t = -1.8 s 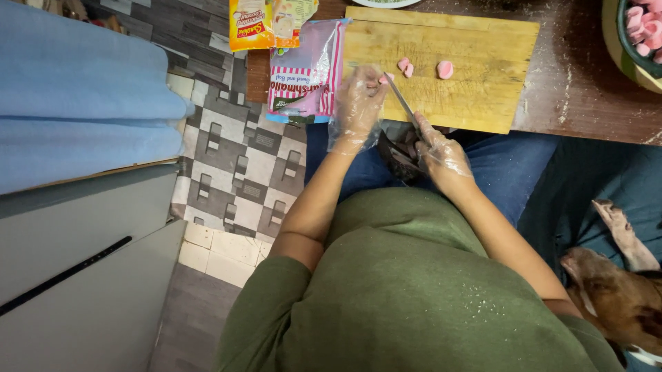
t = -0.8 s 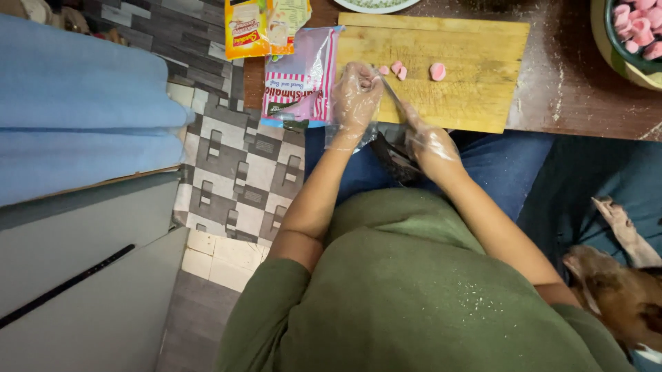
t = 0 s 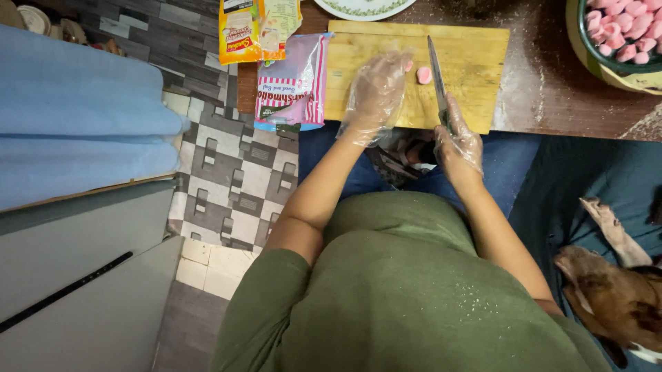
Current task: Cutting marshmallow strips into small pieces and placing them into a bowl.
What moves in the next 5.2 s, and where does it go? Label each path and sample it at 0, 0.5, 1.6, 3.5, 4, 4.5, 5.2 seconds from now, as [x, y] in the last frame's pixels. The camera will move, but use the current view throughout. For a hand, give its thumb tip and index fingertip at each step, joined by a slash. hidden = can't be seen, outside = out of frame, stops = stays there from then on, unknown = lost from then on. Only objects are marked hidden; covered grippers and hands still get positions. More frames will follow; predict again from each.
kitchen knife: [440, 88] [439, 89] [433, 91] [394, 105] [386, 103] [383, 103] [379, 102]
round pink marshmallow: [424, 75] [424, 75] [375, 68] [367, 78] [363, 79] stops
small pink marshmallow piece: [408, 65] hidden [418, 45] stops
left hand: [396, 67]/[412, 54] [406, 69]/[426, 41] [382, 71]/[380, 57] [364, 84]/[360, 66] [364, 78]/[351, 61] [363, 82]/[356, 76] [363, 84]/[354, 72]
right hand: [439, 129]/[449, 95] [439, 129]/[450, 97] [434, 133]/[443, 99] [426, 129]/[405, 114] [401, 142]/[395, 112] [412, 132]/[394, 111] [395, 141]/[389, 110]

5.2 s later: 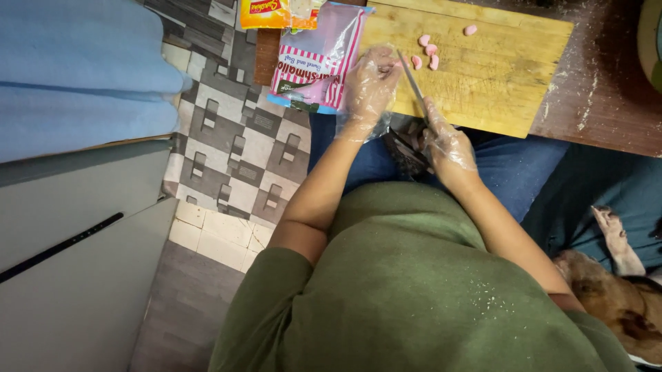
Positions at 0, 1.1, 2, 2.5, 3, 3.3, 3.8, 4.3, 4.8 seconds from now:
kitchen knife: [416, 90] [414, 94] [475, 97] [498, 104] [525, 111] [532, 118] [585, 167] [571, 156] [528, 113]
handful of cut pink marshmallow pieces: [427, 53] [427, 53] [432, 56] [432, 60] [434, 51] [503, 9] outside hidden hidden
left hand: [400, 67]/[392, 52] [395, 63]/[391, 46] [437, 62]/[439, 65] [434, 65]/[426, 69] [463, 47]/[456, 41] [526, 9]/outside outside outside [454, 48]/[465, 30]
right hand: [427, 136]/[425, 100] [428, 130]/[421, 100] [472, 140]/[482, 106] [484, 144]/[504, 111] [506, 150]/[530, 119] [518, 159]/[538, 128] [556, 199]/[588, 173] [549, 187]/[577, 162] [505, 151]/[534, 123]

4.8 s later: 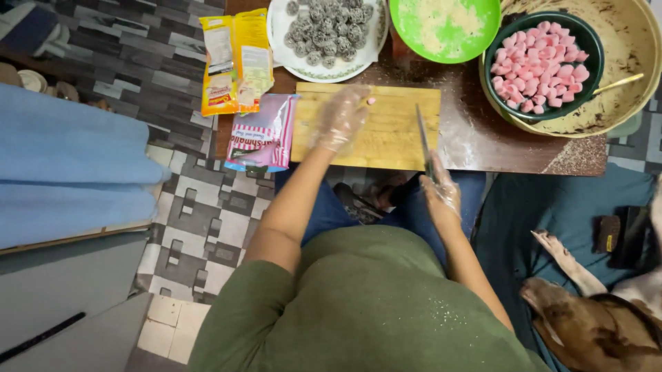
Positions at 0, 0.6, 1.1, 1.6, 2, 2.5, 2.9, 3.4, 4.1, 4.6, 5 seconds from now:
kitchen knife: [425, 146] [438, 147] [474, 170] [464, 156] [439, 143] [379, 98] stops
small pink marshmallow piece: [371, 101] [431, 95] hidden hidden hidden hidden hidden hidden hidden hidden hidden
left hand: [365, 111]/[369, 98] [434, 101]/[424, 99] [546, 43]/[548, 42] [535, 70]/[532, 63] [387, 111]/[387, 80] [361, 130]/[358, 99] stops
right hand: [419, 177]/[432, 151] [427, 179]/[442, 156] [464, 202]/[478, 181] [453, 183]/[471, 160] [435, 171]/[446, 148] [391, 127]/[385, 112] [395, 129]/[390, 113] stops

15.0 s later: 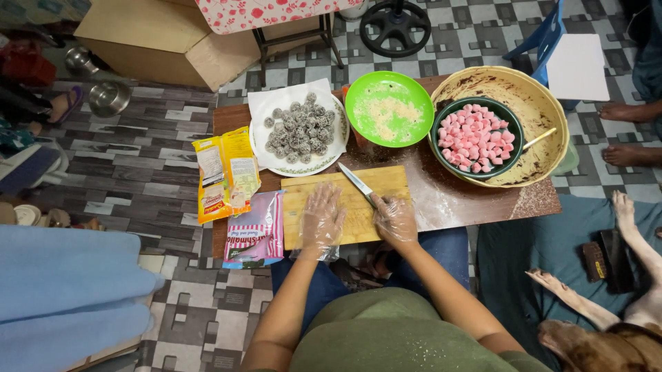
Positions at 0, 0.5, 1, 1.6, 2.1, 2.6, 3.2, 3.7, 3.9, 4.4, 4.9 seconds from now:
left hand: [346, 210]/[341, 189] [346, 210]/[340, 188] [345, 210]/[340, 188] [369, 227]/[360, 201] [356, 255]/[342, 229] [221, 239]/[191, 208] [228, 193]/[217, 187] [231, 201]/[222, 192] [224, 205]/[208, 197] [316, 196]/[294, 174] [357, 214]/[354, 191]

